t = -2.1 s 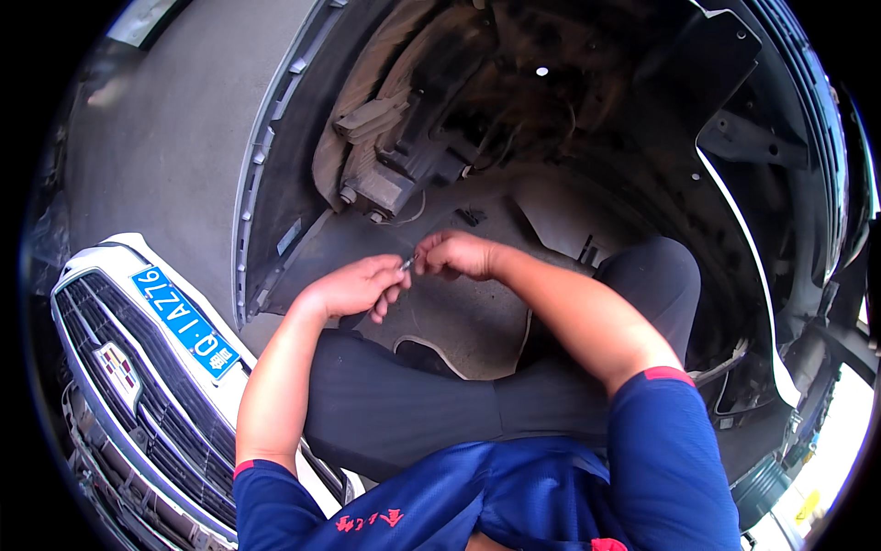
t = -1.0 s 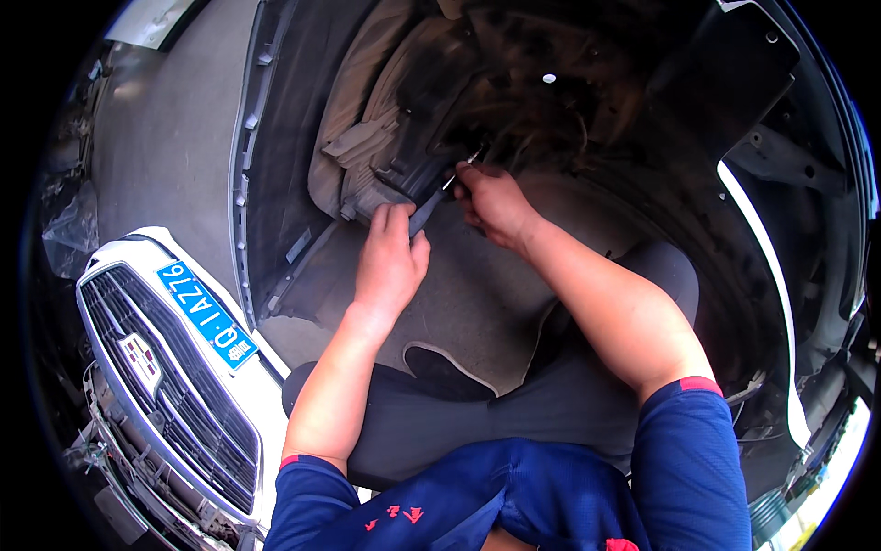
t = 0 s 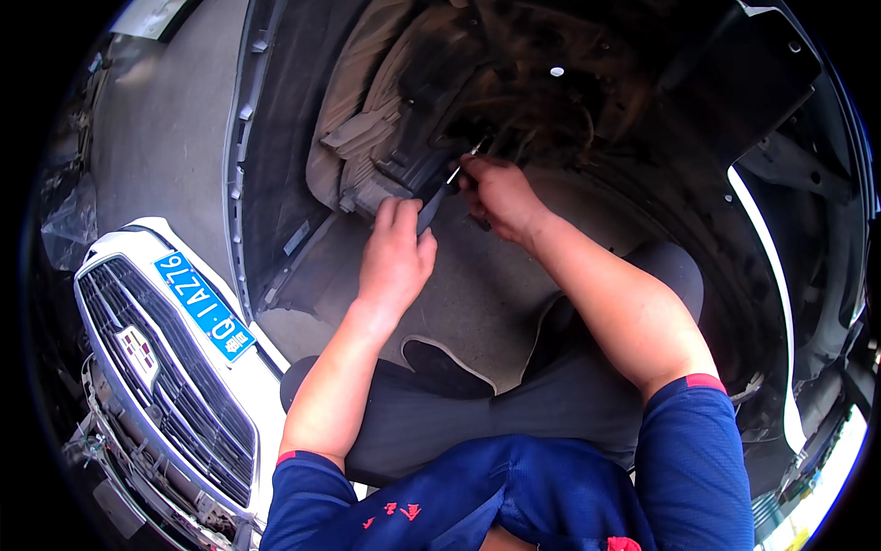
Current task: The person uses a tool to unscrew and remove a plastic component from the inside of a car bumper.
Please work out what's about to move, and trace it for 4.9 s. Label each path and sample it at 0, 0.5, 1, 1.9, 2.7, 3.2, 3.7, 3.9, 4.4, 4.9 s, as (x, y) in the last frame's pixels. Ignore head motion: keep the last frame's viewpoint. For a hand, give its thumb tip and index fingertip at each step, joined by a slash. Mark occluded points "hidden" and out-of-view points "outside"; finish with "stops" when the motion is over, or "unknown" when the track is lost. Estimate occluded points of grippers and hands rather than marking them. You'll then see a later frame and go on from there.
black-handled socket screwdriver: (439, 194) (441, 192) (441, 197) (441, 196) (436, 194) (443, 198) (449, 199) (453, 206) stops
left hand: (427, 231)/(419, 205) (430, 214)/(421, 201) (431, 212)/(431, 207) (423, 210)/(428, 209) (421, 212)/(438, 221) (420, 208)/(431, 213) (435, 218)/(435, 207) (432, 217)/(448, 219) (462, 220)/(466, 220) (452, 212)/(462, 218)
right hand: (463, 158)/(458, 171) (456, 166)/(444, 177) (433, 175)/(445, 201) (435, 178)/(450, 200) (436, 183)/(448, 198) (436, 180)/(450, 201) (441, 171)/(455, 196) (479, 136)/(479, 166) (483, 130)/(477, 150) (483, 129)/(477, 147)

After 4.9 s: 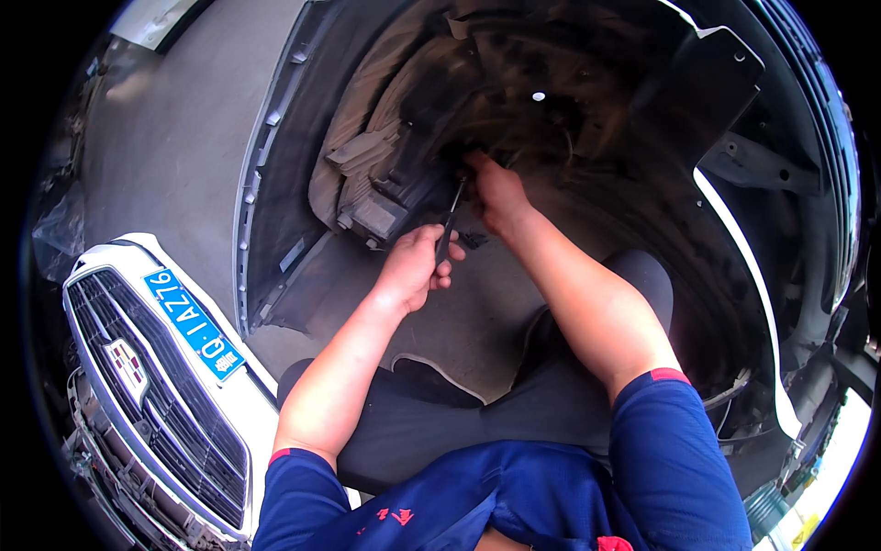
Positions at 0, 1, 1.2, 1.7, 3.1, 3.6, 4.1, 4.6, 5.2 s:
black-handled socket screwdriver: (447, 227) (440, 243) (436, 238) (462, 158) (534, 82) (529, 89) (535, 99) stops
left hand: (443, 228)/(451, 234) (448, 254)/(445, 256) (441, 255)/(435, 246) (448, 187)/(450, 151) (523, 111)/(528, 68) (472, 78)/(527, 130) (524, 133)/(503, 100) (529, 116)/(509, 94) (523, 114)/(519, 95)
right hand: (470, 150)/(464, 168) (451, 177)/(446, 199) (499, 156)/(474, 175) (513, 108)/(476, 110) (583, 53)/(547, 43) (559, 72)/(506, 65) (554, 61)/(524, 105) (542, 73)/(498, 85) (542, 69)/(502, 89)

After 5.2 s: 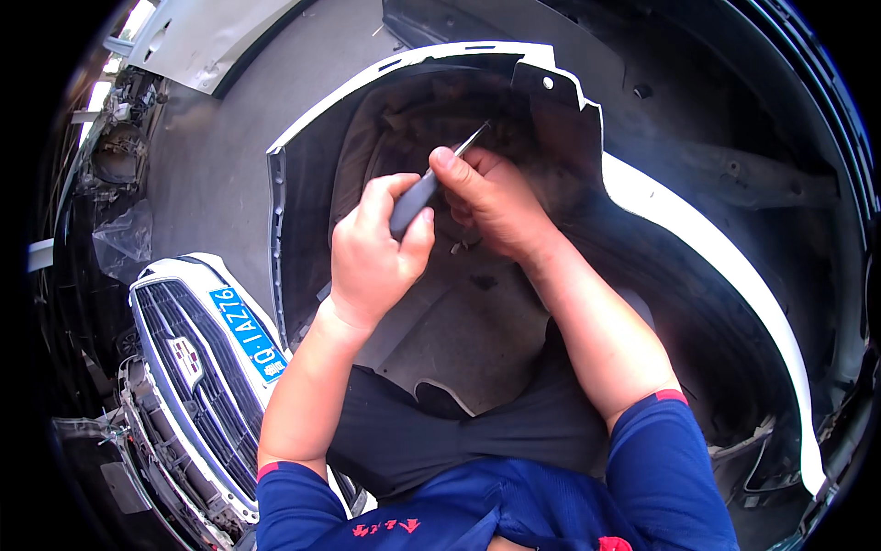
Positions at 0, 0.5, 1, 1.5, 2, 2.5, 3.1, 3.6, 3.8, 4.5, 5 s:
black-handled socket screwdriver: (431, 180) (432, 180) (429, 178) (429, 177) (440, 186) (441, 183) (435, 175) (448, 165) stops
left hand: (416, 201)/(415, 184) (399, 194)/(413, 196) (396, 193)/(426, 211) (404, 198)/(421, 206) (402, 194)/(438, 235) (437, 211)/(424, 179) (429, 192)/(430, 178) (413, 170)/(444, 179) (427, 181)/(448, 182) (426, 188)/(445, 181) (447, 183)/(438, 172)
right hand: (440, 153)/(424, 173) (438, 157)/(423, 173) (436, 159)/(416, 171) (442, 163)/(417, 174) (515, 112)/(481, 124) (514, 98)/(492, 106) (526, 95)/(501, 104) (527, 86)/(512, 107) (520, 84)/(503, 96) (496, 76)/(472, 67) (501, 94)/(481, 93)

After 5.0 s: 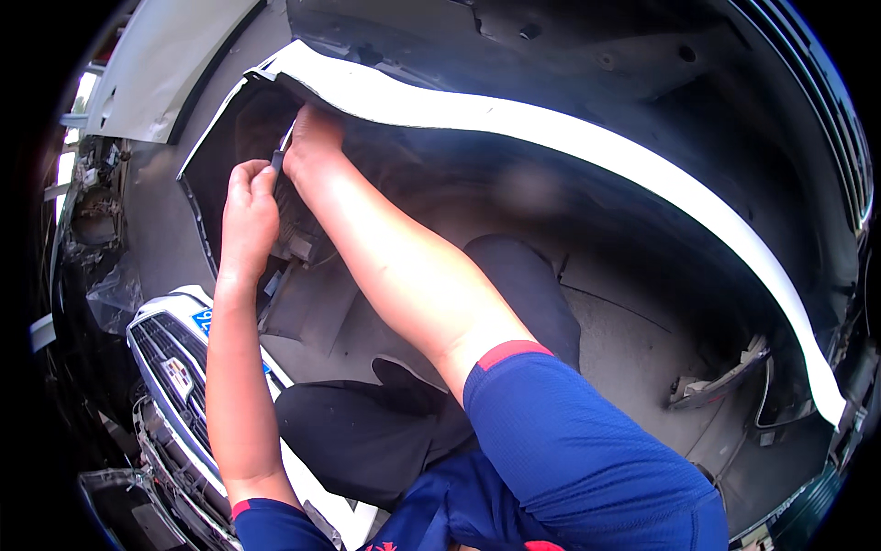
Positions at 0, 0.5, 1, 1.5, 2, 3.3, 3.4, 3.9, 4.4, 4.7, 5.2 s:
black-handled socket screwdriver: (277, 160) (258, 173) (275, 227) (338, 231) (328, 199) (318, 187) (316, 187) (316, 195) (307, 193) (310, 197) (311, 199)
left hand: (271, 173)/(273, 167) (250, 198)/(256, 185) (274, 253)/(288, 251) (332, 252)/(337, 248) (326, 219)/(321, 205) (312, 209)/(303, 190) (312, 207)/(303, 188) (293, 196)/(317, 211) (287, 203)/(304, 222) (302, 212)/(301, 201) (304, 208)/(300, 191)
right hand: (324, 87)/(313, 93) (296, 126)/(295, 128) (287, 144)/(275, 158) (385, 168)/(372, 168) (356, 145)/(351, 145) (354, 148)/(346, 145) (349, 150)/(342, 154) (318, 187)/(309, 191) stops

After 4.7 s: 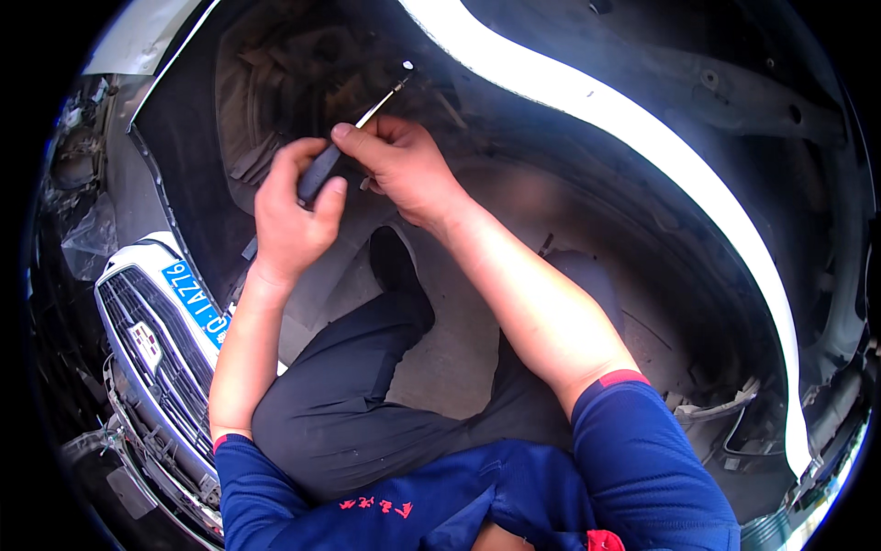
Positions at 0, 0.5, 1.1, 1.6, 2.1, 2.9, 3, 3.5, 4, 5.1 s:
black-handled socket screwdriver: (339, 147) (340, 151) (339, 150) (337, 152) (337, 148) (344, 144) (344, 144) (354, 156) (353, 203) (423, 185)
left hand: (325, 168)/(323, 151) (330, 165)/(325, 138) (316, 161)/(342, 171) (316, 163)/(343, 173) (321, 169)/(338, 168) (334, 178)/(335, 149) (331, 174)/(337, 154) (329, 163)/(365, 173) (348, 214)/(356, 218) (411, 211)/(414, 189)
right hand: (342, 130)/(340, 142) (349, 129)/(345, 141) (341, 130)/(339, 148) (338, 134)/(340, 146) (341, 133)/(340, 149) (372, 90)/(381, 119) (382, 85)/(387, 112) (429, 65)/(410, 80) (423, 122)/(414, 128) (456, 147)/(451, 154)

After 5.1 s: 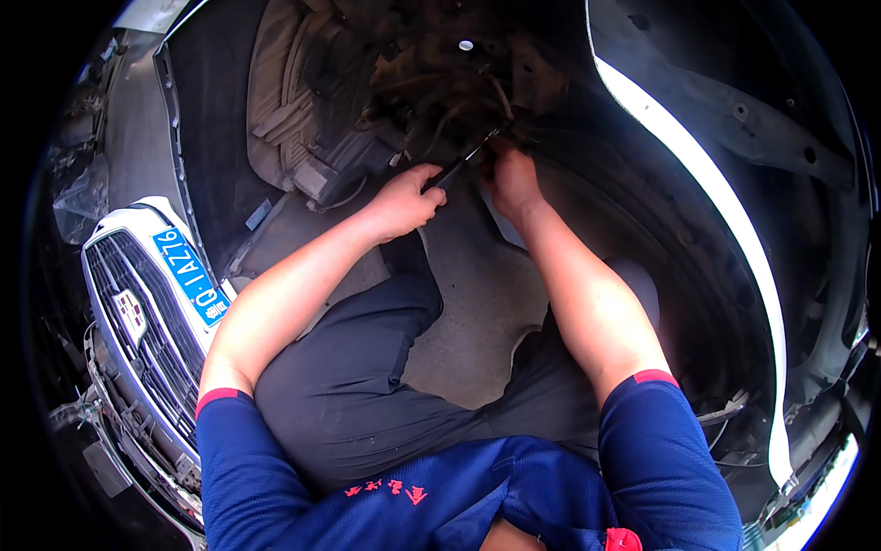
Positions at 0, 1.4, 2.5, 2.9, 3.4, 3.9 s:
left hand: (439, 194)/(440, 173) (440, 165)/(452, 195) (447, 172)/(451, 174) (427, 160)/(444, 186) stops
right hand: (491, 136)/(486, 142) (462, 158)/(456, 170) (463, 142)/(450, 164) (469, 138)/(461, 165) (464, 142)/(460, 166) (469, 141)/(465, 157)

